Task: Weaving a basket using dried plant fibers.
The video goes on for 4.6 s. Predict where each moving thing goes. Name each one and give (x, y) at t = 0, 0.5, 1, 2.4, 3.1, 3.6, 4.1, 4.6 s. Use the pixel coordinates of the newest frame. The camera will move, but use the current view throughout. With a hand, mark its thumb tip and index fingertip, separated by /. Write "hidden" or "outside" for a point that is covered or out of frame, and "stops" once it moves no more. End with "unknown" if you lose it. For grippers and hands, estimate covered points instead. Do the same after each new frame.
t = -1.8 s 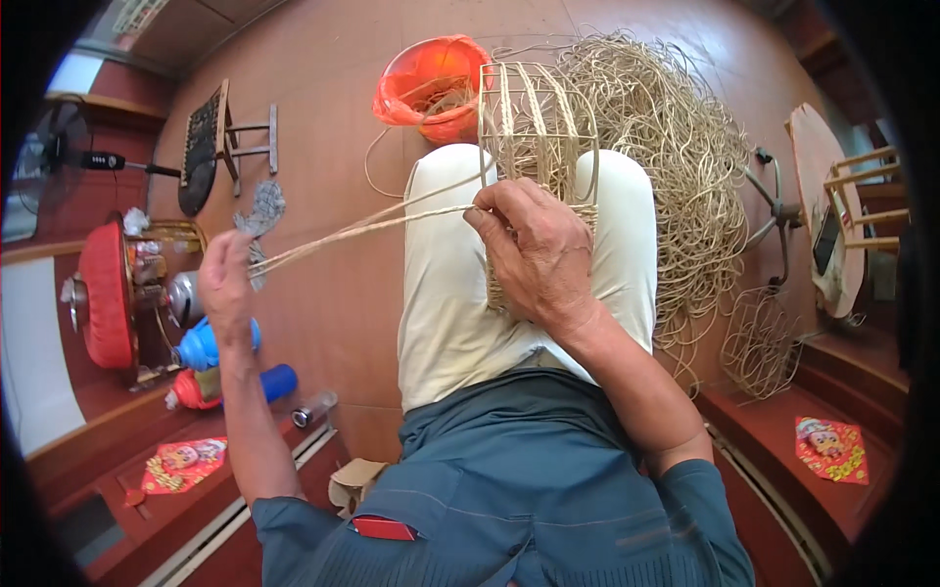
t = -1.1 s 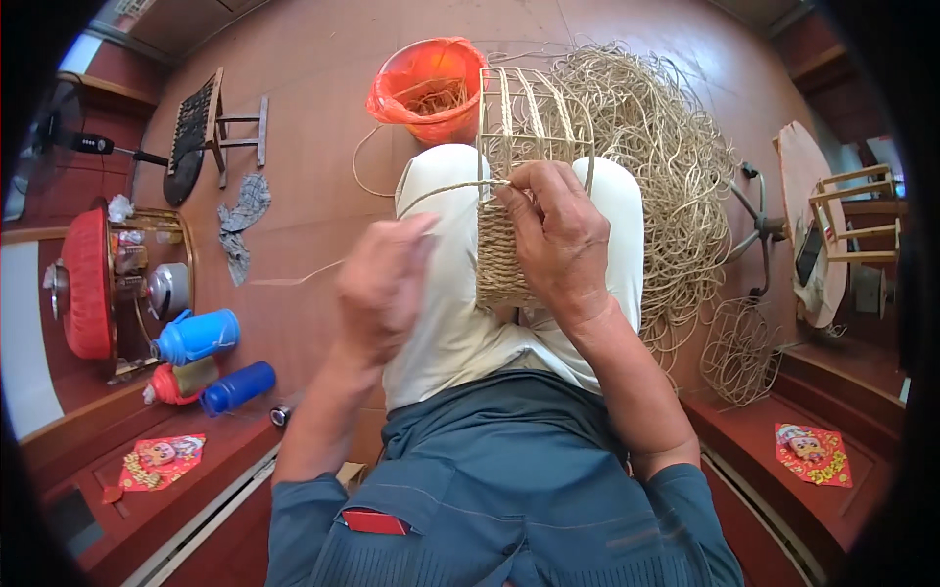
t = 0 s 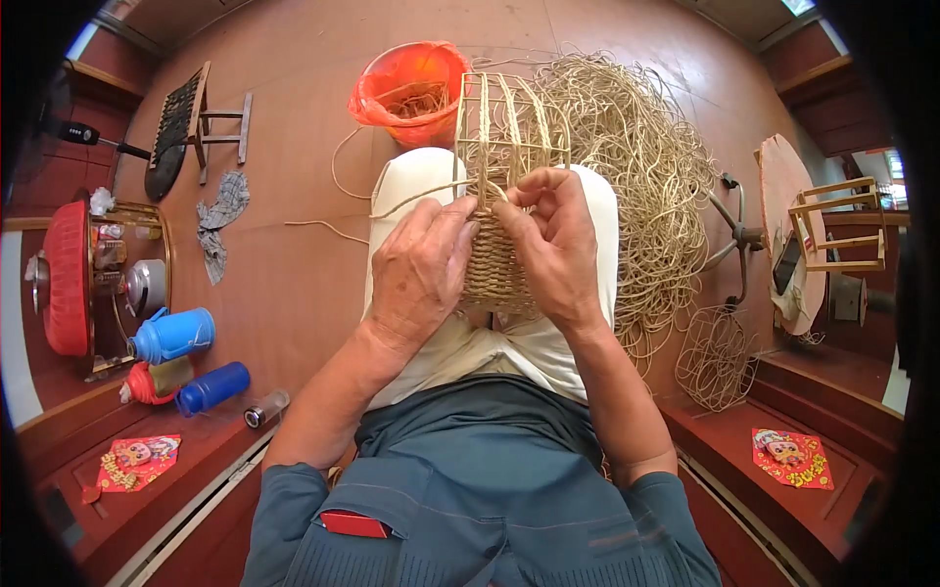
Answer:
partly woven wire-frame basket: (502, 191) (526, 192) (528, 189) (514, 174) (509, 163) (523, 162) (508, 159) (508, 199)
twisted plant fiber cord: (435, 189) (603, 159) (537, 81) (553, 173) (653, 194) (679, 280) (589, 211) (558, 212)
left hand: (467, 228)/(471, 202) (509, 213)/(521, 205) (523, 212)/(527, 202) (521, 219)/(524, 208) (551, 212)/(545, 207) (559, 208)/(541, 211) (538, 198)/(526, 198) (479, 201)/(476, 193)
right hand: (507, 208)/(521, 177) (645, 178)/(649, 159) (565, 210)/(580, 165) (541, 195)/(551, 163) (722, 222)/(731, 212) (778, 303)/(784, 298) (556, 225)/(552, 204) (551, 208)/(548, 203)

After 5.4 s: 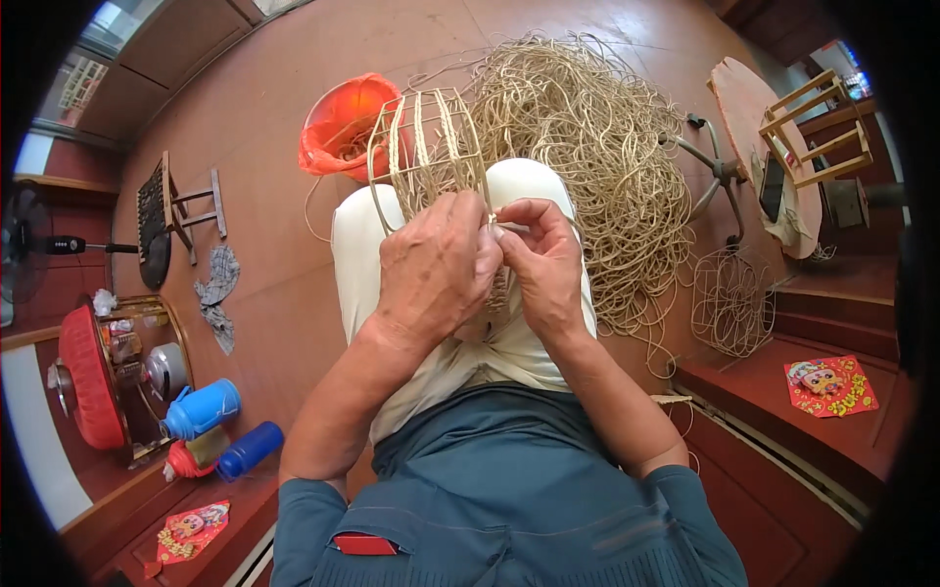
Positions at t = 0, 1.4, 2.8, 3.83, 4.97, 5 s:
twisted plant fiber cord: (502, 225) (442, 151) (382, 87) (352, 253) (343, 190) (340, 192)
left hand: (485, 229)/(475, 226) (436, 206)/(395, 132) (339, 103)/(356, 107) (296, 242)/(307, 219) (319, 290)/(329, 286) (331, 285)/(341, 279)
right hand: (495, 226)/(506, 209) (467, 244)/(461, 214) (426, 260)/(410, 225) (409, 255)/(402, 233) (412, 221)/(417, 218) (413, 222)/(417, 220)

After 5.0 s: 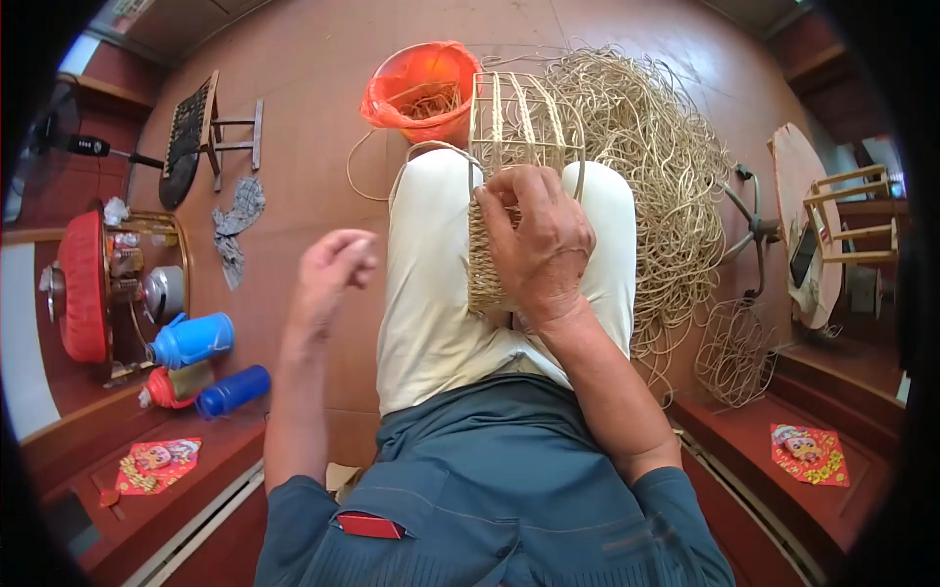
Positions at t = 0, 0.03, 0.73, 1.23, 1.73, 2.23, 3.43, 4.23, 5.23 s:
partly woven wire-frame basket: (526, 158) (525, 158) (524, 165) (522, 172) (520, 169) (521, 175) (537, 161) (529, 189) (526, 168)
twisted plant fiber cord: (426, 144) (423, 145) (441, 140) (440, 164) (430, 209) (319, 238) (450, 151) (531, 180) (552, 153)
left hand: (362, 242)/(371, 240) (377, 240)/(386, 236) (452, 211)/(452, 150) (460, 214)/(479, 181) (412, 215)/(419, 219) (220, 259)/(214, 265) (489, 225)/(490, 203) (496, 214)/(502, 190) (537, 204)/(537, 203)
right hand: (489, 194)/(495, 192) (489, 196)/(495, 194) (487, 216)/(486, 203) (481, 221)/(478, 208) (454, 214)/(462, 208) (462, 212)/(464, 211) (496, 177)/(496, 139) (574, 194)/(579, 177) (554, 199)/(567, 162)

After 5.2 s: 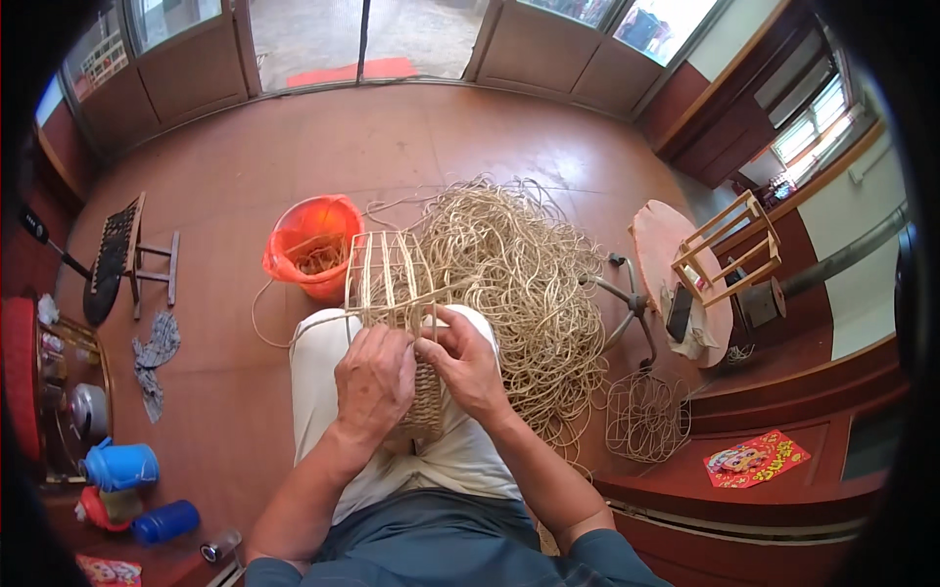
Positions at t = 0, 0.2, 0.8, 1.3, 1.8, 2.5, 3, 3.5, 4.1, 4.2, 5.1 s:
partly woven wire-frame basket: (397, 317) (397, 319) (394, 319) (393, 314) (389, 311) (388, 305) (388, 318) (395, 338) (392, 320) stops
twisted plant fiber cord: (419, 299) (434, 266) (411, 306) (487, 330) (575, 352) (450, 311) (441, 323) (448, 310) (455, 324) (451, 325) (460, 318)
left hand: (407, 347)/(407, 346) (411, 351)/(408, 349) (410, 350)/(404, 348) (433, 353)/(437, 345) (441, 343)/(445, 325) (435, 340)/(443, 306) (425, 348)/(425, 313) (341, 307)/(356, 299) (405, 347)/(419, 313) (414, 352)/(441, 314) (421, 362)/(454, 328)
right hand: (423, 340)/(434, 304) (420, 334)/(427, 300) (422, 330)/(430, 308) (530, 320)/(543, 310) (668, 354)/(671, 352) (440, 357)/(434, 332) (440, 358)/(435, 350) (445, 344)/(442, 340) (445, 354)/(446, 342) (443, 352)/(444, 341) (423, 356)/(431, 341)

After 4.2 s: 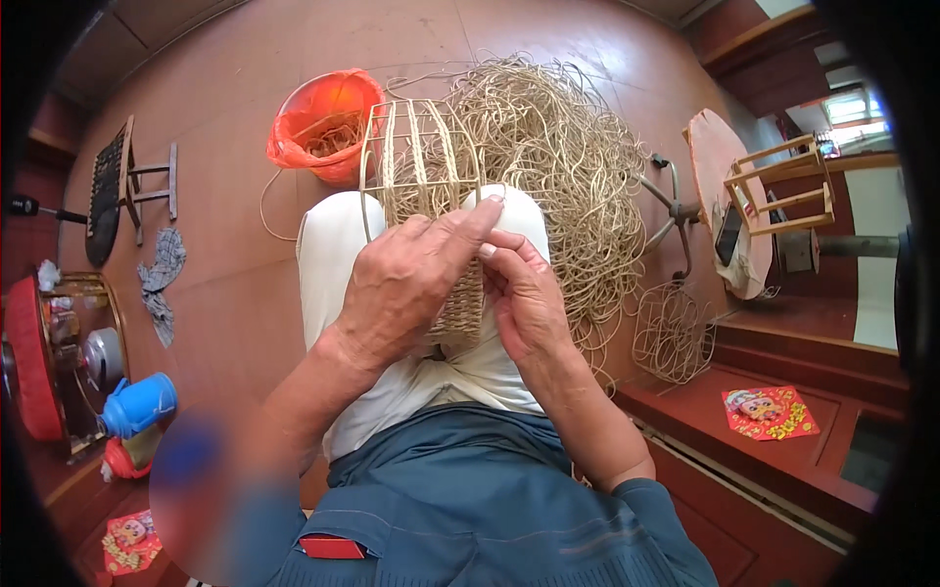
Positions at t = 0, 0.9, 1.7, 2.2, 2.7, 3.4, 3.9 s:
partly woven wire-frame basket: (423, 205) (425, 202) (417, 233) (423, 228) (425, 234) (416, 204) (415, 194)
twisted plant fiber cord: (496, 213) (511, 205) (172, 327) (578, 261) (586, 309) (573, 312) (569, 297)
left hand: (454, 245)/(492, 199) (462, 257)/(507, 218) (44, 266)/(58, 223) (463, 346)/(485, 312) (475, 339)/(489, 330) (452, 248)/(445, 247) (448, 236)/(444, 229)
right hand: (486, 245)/(486, 231) (464, 249)/(474, 231) (481, 218)/(484, 223) (484, 236)/(480, 232) (482, 246)/(480, 232) (470, 252)/(467, 232) (467, 239)/(465, 222)

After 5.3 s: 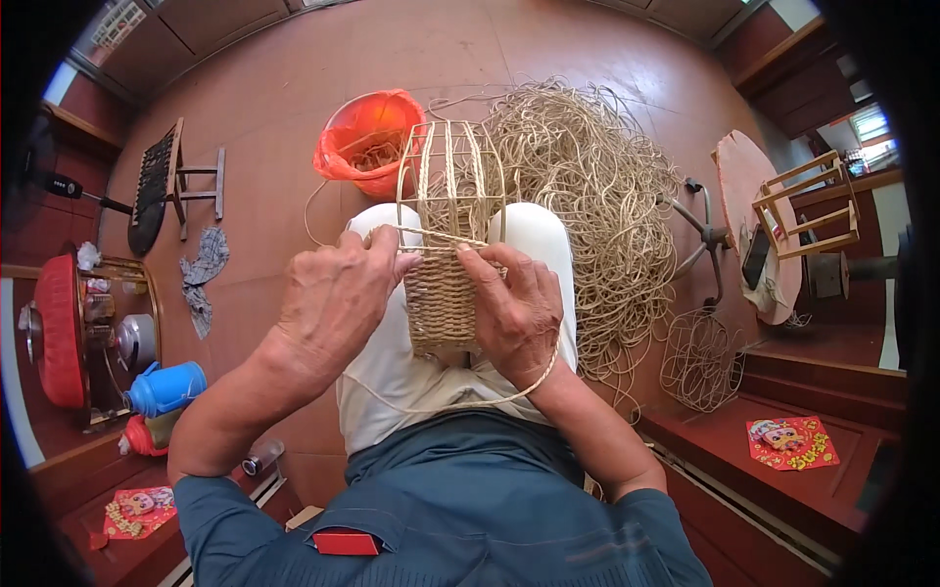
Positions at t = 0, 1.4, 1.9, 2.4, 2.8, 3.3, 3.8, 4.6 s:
partly woven wire-frame basket: (448, 244) (467, 224) (470, 223) (464, 224) (455, 226) (458, 226) (453, 219) (453, 246)
twisted plant fiber cord: (441, 236) (506, 385) (499, 384) (499, 387) (389, 234) (416, 183) (418, 187) (518, 266)
left hand: (407, 262)/(374, 258) (456, 231)/(444, 161) (458, 239)/(443, 162) (446, 243)/(435, 172) (361, 242)/(360, 213) (401, 191)/(400, 190) (397, 238)/(394, 194) (361, 205)/(378, 211)
right hand: (486, 284)/(467, 249) (466, 266)/(466, 247) (463, 266)/(468, 246) (464, 269)/(468, 242) (433, 282)/(420, 249) (418, 289)/(418, 242) (415, 283)/(416, 247) (542, 284)/(527, 267)

